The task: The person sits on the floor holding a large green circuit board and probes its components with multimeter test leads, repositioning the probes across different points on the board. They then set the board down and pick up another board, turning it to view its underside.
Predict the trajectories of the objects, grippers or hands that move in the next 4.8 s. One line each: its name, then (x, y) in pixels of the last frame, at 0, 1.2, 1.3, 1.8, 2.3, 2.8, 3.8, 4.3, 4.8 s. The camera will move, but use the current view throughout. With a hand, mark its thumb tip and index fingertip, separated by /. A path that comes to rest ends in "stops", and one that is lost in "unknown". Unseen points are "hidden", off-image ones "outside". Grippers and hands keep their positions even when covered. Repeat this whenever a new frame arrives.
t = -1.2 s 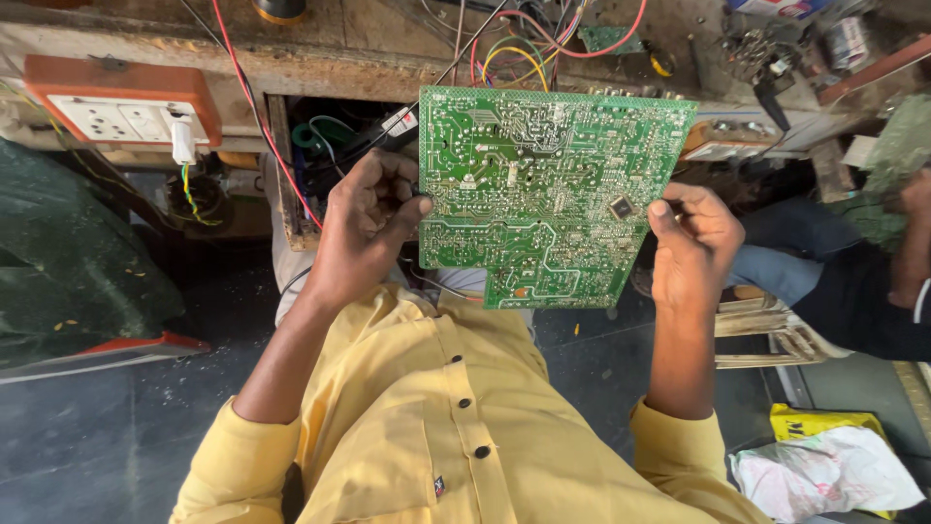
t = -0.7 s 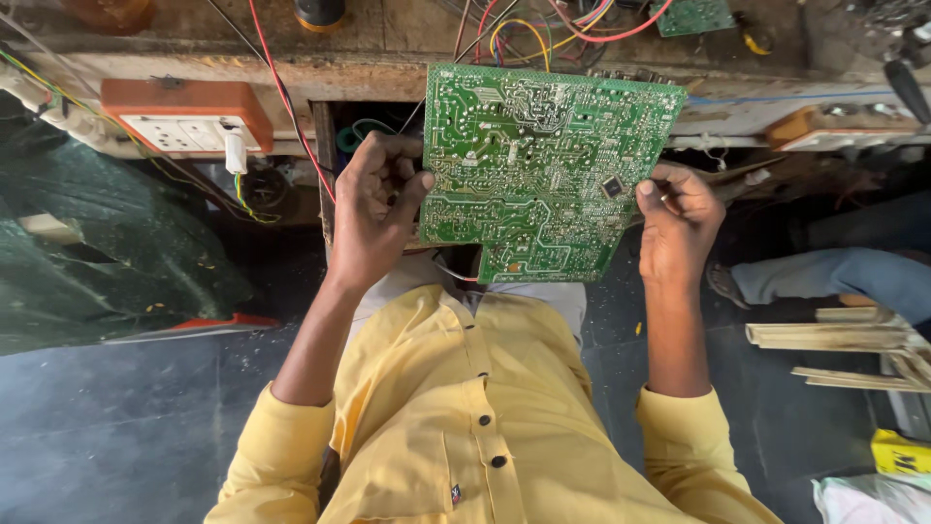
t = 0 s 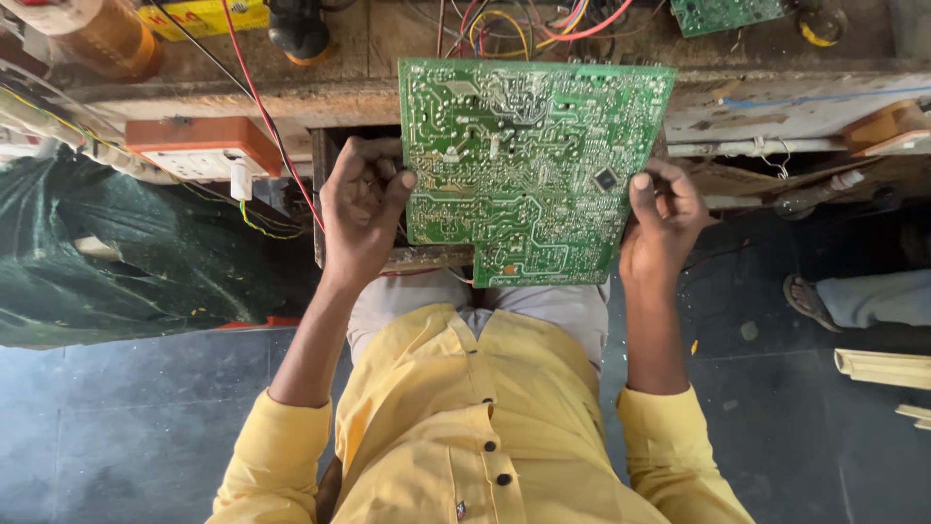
large green and brown circuit board: (527, 167) (657, 244) (677, 266) (672, 272) (630, 273) (596, 229) (549, 238) (547, 234) (552, 230)
left hand: (416, 177)/(402, 147) (436, 267)/(436, 249) (454, 294)/(453, 274) (468, 290)/(474, 292) (451, 279)/(439, 298) (450, 266)/(444, 253) (402, 256)/(402, 253) (463, 307)/(488, 282) (463, 305)/(476, 292)
right hand: (637, 178)/(646, 163) (804, 217)/(873, 195) (842, 208)/(904, 184) outside (874, 344)/(887, 294) (775, 319)/(791, 287) (586, 365)/(631, 333) (580, 360)/(622, 330) (578, 353)/(620, 325)

